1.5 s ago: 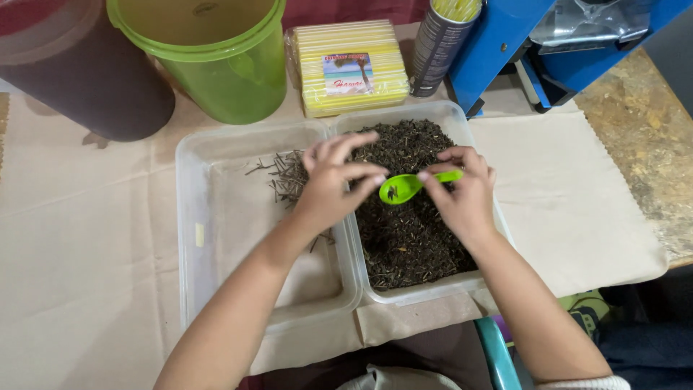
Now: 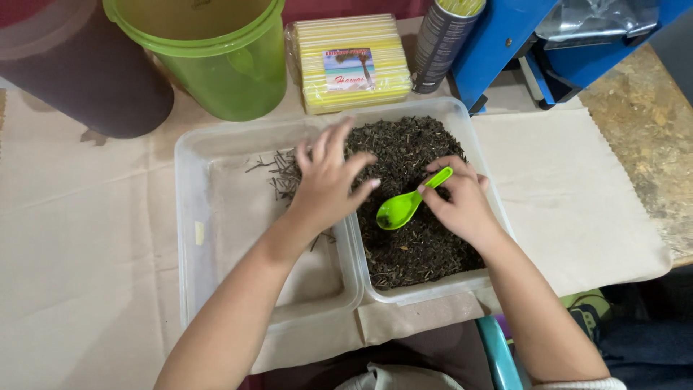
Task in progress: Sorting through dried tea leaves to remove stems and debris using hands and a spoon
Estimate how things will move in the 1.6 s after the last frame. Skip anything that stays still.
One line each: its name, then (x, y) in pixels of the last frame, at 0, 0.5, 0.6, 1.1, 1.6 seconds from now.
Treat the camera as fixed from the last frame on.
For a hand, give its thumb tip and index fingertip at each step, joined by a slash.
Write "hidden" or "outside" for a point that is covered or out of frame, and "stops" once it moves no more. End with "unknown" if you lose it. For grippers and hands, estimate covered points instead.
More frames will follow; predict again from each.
green plastic spoon: (409, 202) (422, 190) (423, 188) (413, 191) (397, 209)
left hand: (373, 181)/(371, 163) (381, 209)/(393, 203) (381, 207)/(393, 200) (375, 186)/(373, 187) (329, 163)/(321, 142)
right hand: (423, 193)/(423, 192) (438, 175)/(436, 177) (441, 172)/(438, 174) (428, 184)/(427, 181) (403, 205)/(403, 201)

